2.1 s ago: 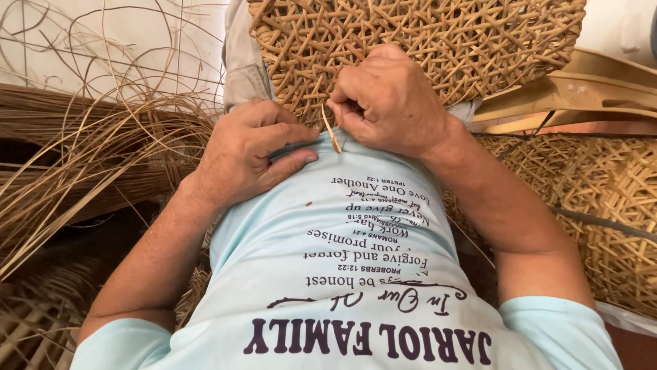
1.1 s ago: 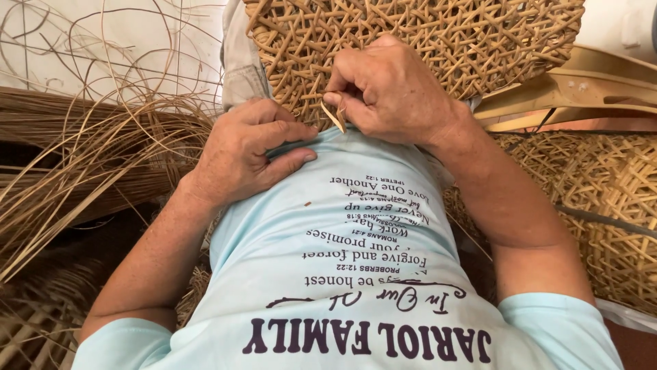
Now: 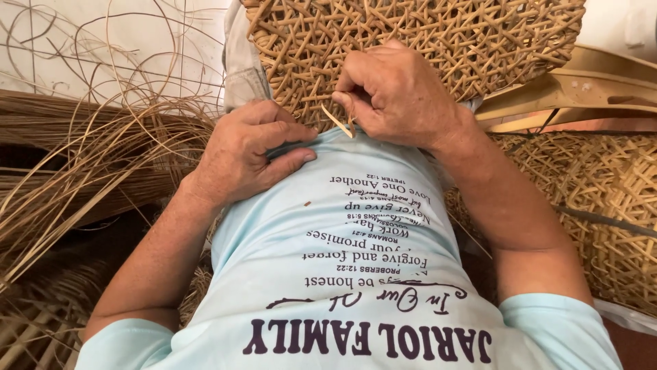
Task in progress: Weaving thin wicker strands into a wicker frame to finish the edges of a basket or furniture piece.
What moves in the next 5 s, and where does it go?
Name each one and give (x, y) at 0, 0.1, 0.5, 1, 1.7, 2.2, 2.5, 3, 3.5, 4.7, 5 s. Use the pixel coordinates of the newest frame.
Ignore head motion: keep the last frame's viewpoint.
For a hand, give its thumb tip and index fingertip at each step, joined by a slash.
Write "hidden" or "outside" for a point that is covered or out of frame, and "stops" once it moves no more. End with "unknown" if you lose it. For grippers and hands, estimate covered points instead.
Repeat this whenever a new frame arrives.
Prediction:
left hand: (311, 157)/(310, 138) (312, 156)/(311, 137) (312, 157)/(311, 138) (314, 142)/(315, 122) (319, 115)/(311, 90) (319, 115)/(311, 89) (320, 114)/(311, 89) (320, 117)/(312, 87) (317, 118)/(308, 88) (307, 104)/(309, 89) (307, 104)/(313, 87)

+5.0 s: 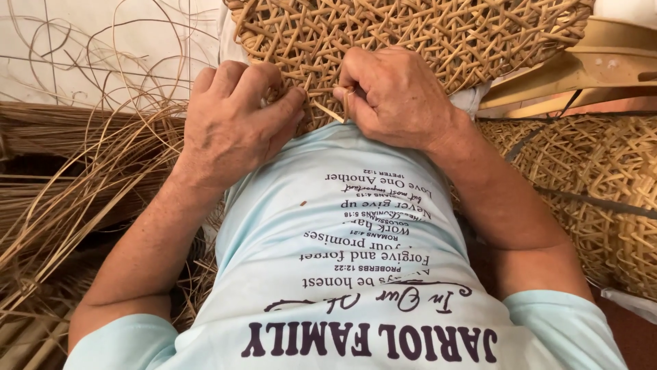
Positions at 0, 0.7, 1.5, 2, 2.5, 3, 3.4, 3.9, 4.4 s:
thin wicker strand: (341, 120) (337, 119) (334, 113) (334, 116) (335, 122) (352, 152) stops
left hand: (297, 102)/(301, 85) (295, 107)/(301, 88) (301, 109)/(287, 80) (299, 111)/(292, 91) (295, 105)/(300, 88) (302, 102)/(308, 73) (320, 110)/(322, 77) (326, 111)/(313, 91) (318, 120)/(325, 104)
right hand: (343, 91)/(354, 93) (342, 92)/(353, 92) (338, 91)/(351, 94) (346, 92)/(356, 94) (341, 92)/(350, 96) (356, 100)/(370, 95) (344, 100)/(359, 98) (336, 97)/(350, 93) (337, 94)/(353, 92)

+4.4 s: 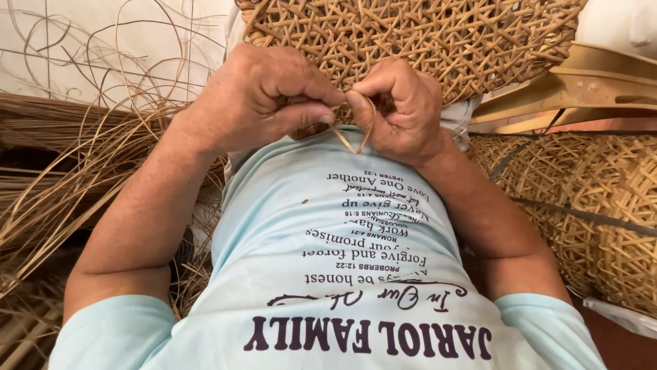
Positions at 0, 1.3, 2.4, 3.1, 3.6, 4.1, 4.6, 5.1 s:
thin wicker strand: (357, 151) (337, 170) (320, 158) (325, 147) (337, 127) (339, 127) (338, 124) (319, 129)
left hand: (328, 120)/(337, 104) (319, 108)/(322, 100) (296, 141)/(300, 121) (295, 138)/(301, 123) (301, 126)/(308, 84) (303, 107)/(304, 87) (309, 79)/(295, 79) (305, 86)/(299, 84)
right hand: (347, 97)/(362, 95) (341, 113)/(353, 116) (330, 107)/(345, 121) (335, 101)/(350, 116) (335, 101)/(349, 109) (335, 103)/(350, 108) (335, 103)/(348, 108) (321, 123)/(335, 101)

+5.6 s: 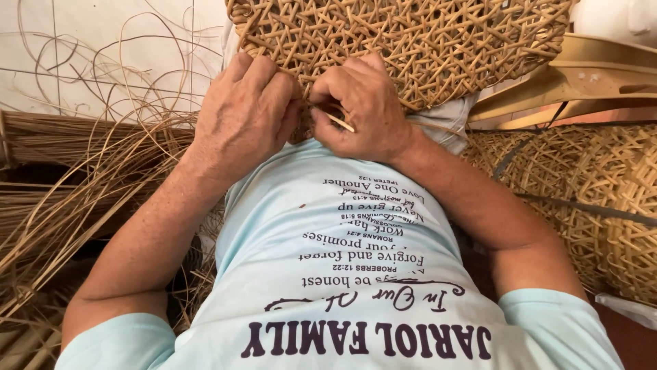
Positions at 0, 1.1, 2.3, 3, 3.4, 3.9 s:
woven wicker basket frame: (398, 36) (402, 34) (392, 23) (395, 30) (396, 25) (414, 32)
thin wicker strand: (341, 123) (333, 118) (268, 83) (231, 69) (180, 60) (232, 49)
left hand: (295, 97)/(291, 89) (289, 102)/(287, 95) (198, 65)/(198, 68) outside (177, 54)/(193, 37) outside/(197, 32)
right hand: (317, 110)/(318, 105) (324, 106)/(317, 110) (318, 104)/(313, 98) (317, 93)/(306, 87) (342, 76)/(342, 73) (348, 61)/(347, 57)

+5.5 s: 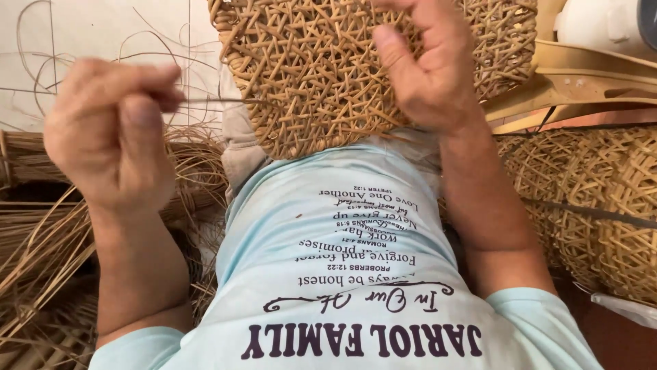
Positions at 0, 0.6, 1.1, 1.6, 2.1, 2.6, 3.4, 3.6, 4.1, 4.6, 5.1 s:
thin wicker strand: (190, 100) (167, 111) (153, 113) (210, 82) (280, 101) (282, 111) (284, 103) (311, 102) (296, 130) (322, 135) (322, 144)
left hand: (154, 101)/(178, 78) (122, 95)/(135, 77) (119, 101)/(120, 82) (187, 55)/(137, 17) (252, 70)/(231, 25) (196, 86)/(216, 65) (245, 72)/(233, 56) (256, 65)/(249, 53) (240, 134)/(232, 108) (245, 122)/(232, 93) (270, 152)/(242, 113)
right hand: (359, 42)/(346, 16) (322, 73)/(311, 57) (307, 80)/(292, 77) (270, 122)/(243, 94) (267, 121)/(267, 84) (266, 124)/(262, 106) (267, 122)/(264, 87) (275, 103)/(275, 73) (260, 125)/(259, 113) (281, 114)/(282, 108) (290, 105)/(289, 105)

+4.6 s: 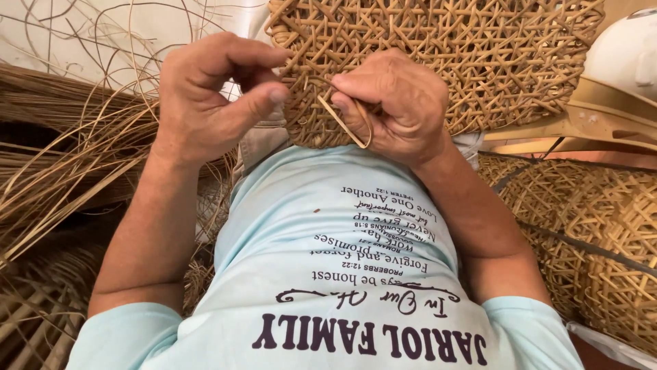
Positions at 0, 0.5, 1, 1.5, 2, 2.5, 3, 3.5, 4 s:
thin wicker strand: (366, 125) (360, 135) (370, 116) (377, 118) (374, 125) (380, 111) (363, 143) (366, 110) (360, 129)
left hand: (286, 97)/(278, 63) (297, 133)/(277, 87) (296, 133)/(276, 88) (300, 126)/(278, 85) (305, 119)/(317, 82) (302, 125)/(317, 99) (283, 109)/(283, 65) (307, 69)/(300, 62) (284, 104)/(271, 86)
right hand: (328, 96)/(332, 89) (335, 88)/(336, 88) (338, 86)/(342, 78) (333, 93)/(338, 78) (333, 97)/(338, 82) (354, 77)/(360, 62) (332, 102)/(331, 92) (318, 91)/(328, 71) (325, 87)/(330, 83)

